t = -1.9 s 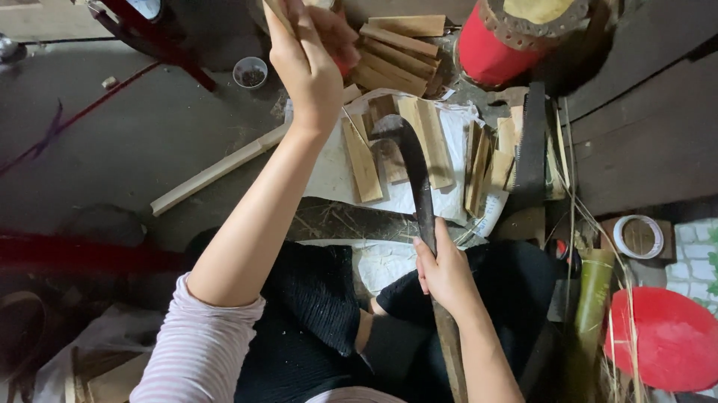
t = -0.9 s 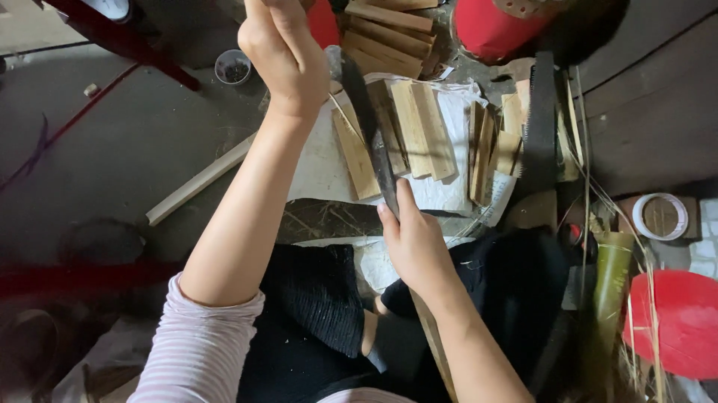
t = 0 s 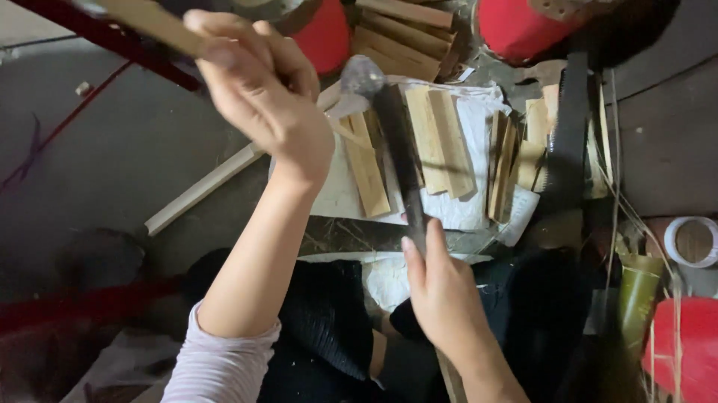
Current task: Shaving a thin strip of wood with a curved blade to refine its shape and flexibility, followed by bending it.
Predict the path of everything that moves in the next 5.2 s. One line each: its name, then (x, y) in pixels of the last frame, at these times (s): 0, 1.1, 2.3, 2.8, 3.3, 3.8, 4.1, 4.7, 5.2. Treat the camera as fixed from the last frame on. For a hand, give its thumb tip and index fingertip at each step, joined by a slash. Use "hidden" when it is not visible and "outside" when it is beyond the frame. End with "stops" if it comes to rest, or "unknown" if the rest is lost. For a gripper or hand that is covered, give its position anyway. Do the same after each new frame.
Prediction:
thin wooden strip: (179, 38) (159, 58) (226, 115) (222, 121) (226, 128) (219, 130) (211, 146) (202, 323) (207, 306)
curved blade with wooden handle: (416, 224) (368, 224) (357, 226) (359, 218) (362, 216) (366, 218) (407, 231) (470, 292) (446, 285)
left hand: (224, 68)/(255, 23) (197, 78)/(237, 63) (161, 125)/(209, 108) (161, 140)/(206, 116) (162, 142)/(207, 121) (157, 148)/(199, 127) (140, 169)/(188, 137) (169, 334)/(171, 281) (299, 318)/(293, 289)
right hand: (406, 247)/(409, 230) (368, 249)/(374, 217) (367, 270)/(370, 237) (368, 257)/(369, 226) (367, 258)/(369, 223) (369, 263)/(374, 227) (406, 267)/(411, 271) (474, 283)/(495, 256) (459, 270)/(481, 242)

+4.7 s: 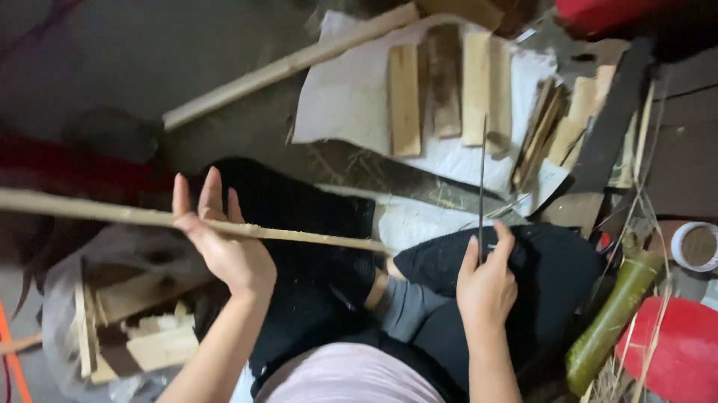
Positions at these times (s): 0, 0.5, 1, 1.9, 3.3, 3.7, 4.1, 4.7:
thin wooden strip: (208, 225) (209, 215) (249, 246) (421, 221) (453, 120) (341, 120) outside (382, 72)
curved blade with wooden handle: (481, 241) (453, 237) (441, 257) (441, 257) (441, 257) (446, 217) (452, 205) (529, 251)
left hand: (176, 225)/(181, 178) (298, 247)/(300, 216) (225, 268)/(225, 263) (350, 271)/(357, 266) unknown
right hand: (473, 246)/(499, 224) (457, 235)/(486, 212) (476, 248)/(488, 231) (467, 191)/(451, 192) (489, 97)/(475, 45) (437, 193)/(473, 169) (443, 215)/(460, 187) (551, 234)/(498, 199)

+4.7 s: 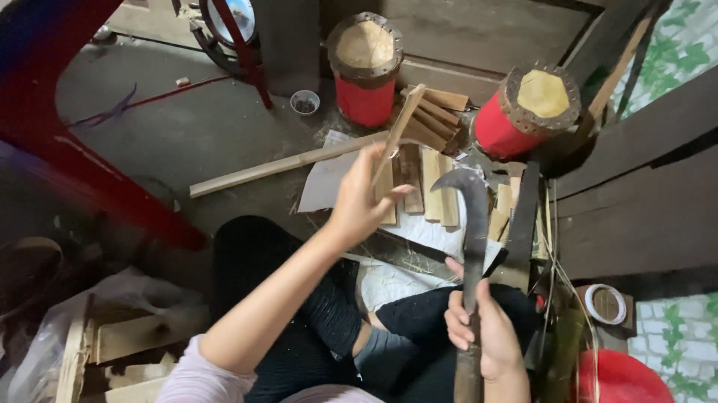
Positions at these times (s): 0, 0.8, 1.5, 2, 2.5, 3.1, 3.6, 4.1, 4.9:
thin wooden strip: (379, 170) (356, 232) (361, 274) (366, 285) (347, 318) (316, 292) (341, 298) (342, 299) (349, 265)
curved blade with wooden handle: (471, 291) (488, 314) (368, 330) (364, 349) (346, 386) (476, 307) (346, 370) (350, 379) (348, 353)
left hand: (412, 190)/(389, 148) (360, 229)/(367, 239) (348, 274)/(350, 300) (340, 306)/(346, 320) (322, 336)/(321, 344) (308, 299)/(314, 314) (310, 316)/(307, 323) (307, 321)/(310, 328) (319, 292)/(329, 274)
right hand: (484, 280)/(449, 261) (524, 310)/(450, 265) (372, 315)/(361, 296) (365, 342)/(350, 324) (348, 379)/(329, 386) (463, 345)/(447, 333) (346, 366)/(324, 376) (350, 377)/(332, 393) (349, 351)/(327, 361)

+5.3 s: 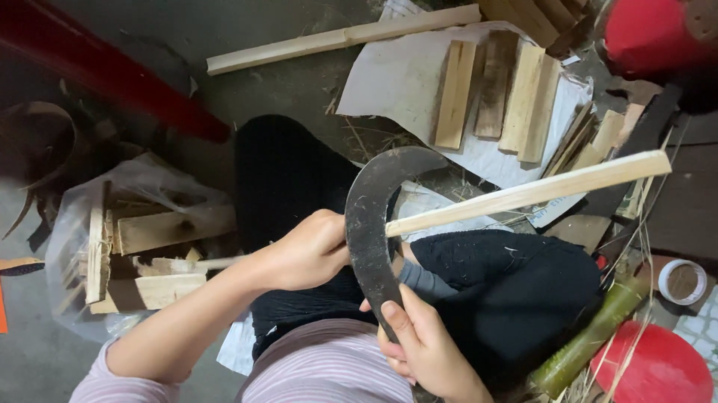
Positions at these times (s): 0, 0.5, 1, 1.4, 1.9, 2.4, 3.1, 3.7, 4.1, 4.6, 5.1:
thin wooden strip: (402, 227) (385, 256) (325, 285) (409, 210) (416, 238) (444, 239) (439, 222) (436, 238) (427, 242) (393, 236) (276, 227)
curved blade with wooden handle: (384, 296) (360, 317) (561, 263) (596, 301) (461, 271) (491, 270) (465, 278) (394, 301) (393, 309) (387, 311) (398, 271)
left hand: (361, 249)/(360, 255) (336, 274)/(337, 284) (301, 301)/(291, 326) (397, 215)/(399, 239) (411, 246)/(415, 199) (382, 244)/(375, 257) (383, 248)/(389, 255) (370, 250)/(381, 244) (364, 257)/(376, 247) (354, 251)/(365, 242) (327, 216)/(327, 211)
right hand: (388, 300)/(363, 308) (371, 331)/(351, 342) (477, 324)/(467, 320) (592, 333)/(548, 309) (464, 258)/(456, 216) (505, 256)/(487, 212) (467, 282)/(454, 245) (399, 311)/(376, 295) (389, 319)/(375, 312) (366, 325)/(392, 291) (393, 295)/(409, 258)

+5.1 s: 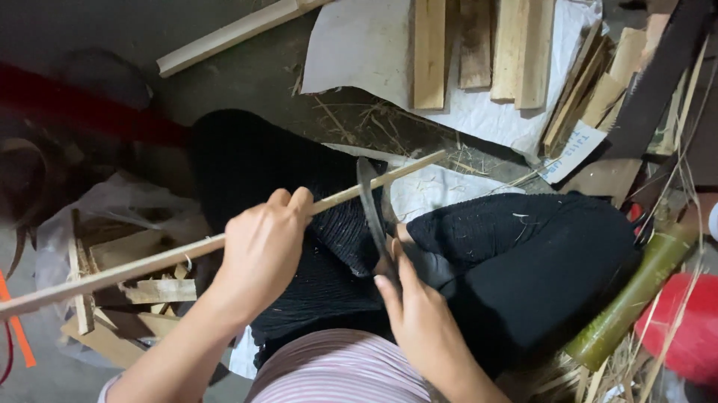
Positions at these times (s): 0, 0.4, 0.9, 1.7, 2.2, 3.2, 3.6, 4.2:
thin wooden strip: (241, 235) (217, 162) (253, 133) (283, 114) (285, 118) (288, 113) (287, 93) (320, 91)
curved blade with wooden handle: (386, 260) (416, 225) (390, 220) (387, 215) (382, 210) (384, 226) (377, 215) (395, 208)
left hand: (295, 214)/(295, 208) (309, 160)/(305, 171) (333, 136)/(340, 134) (345, 112)/(337, 138) (338, 115)/(335, 138) (348, 109)/(336, 130) (362, 113)/(343, 126) (406, 120)/(376, 121)
right hand: (382, 286)/(396, 243) (408, 237)/(407, 224) (391, 230)/(395, 195) (385, 236)/(393, 206) (383, 248)/(394, 200) (381, 254)/(391, 208) (378, 246)/(388, 209) (388, 245)/(401, 209)

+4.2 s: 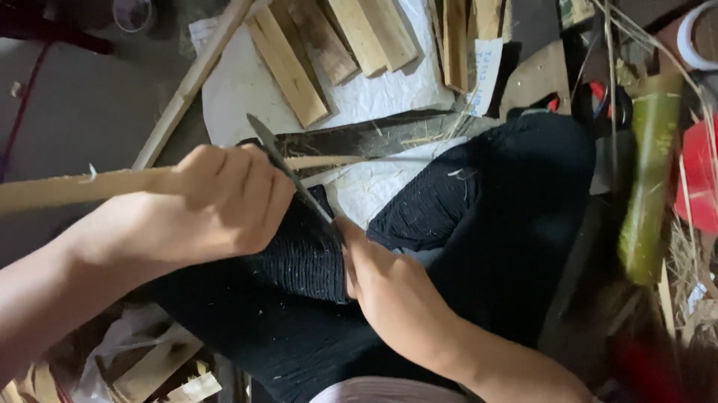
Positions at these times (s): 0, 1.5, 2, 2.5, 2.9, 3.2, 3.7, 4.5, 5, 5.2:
thin wooden strip: (157, 179) (168, 170) (162, 170) (153, 173) (151, 166) (162, 161) (158, 158) (144, 172) (158, 165) (152, 168)
curved blade with wooden handle: (332, 226) (350, 219) (348, 223) (341, 227) (342, 223) (346, 217) (354, 214) (343, 221) (353, 213) (351, 216)
left hand: (271, 147)/(243, 166) (281, 126)/(252, 146) (287, 128)/(255, 145) (281, 135)/(244, 158) (271, 117)/(247, 147) (291, 131)/(251, 145) (270, 121)/(247, 137) (263, 115)/(248, 135) (275, 122)/(248, 147) (273, 118)/(251, 135)
right hand: (344, 264)/(339, 224) (364, 254)/(352, 218) (367, 257)/(348, 228) (352, 262)/(344, 224) (355, 255)/(345, 213) (359, 244)/(355, 211) (362, 249)/(360, 208) (362, 250)/(349, 213) (372, 241)/(358, 212) (363, 248)/(357, 217)

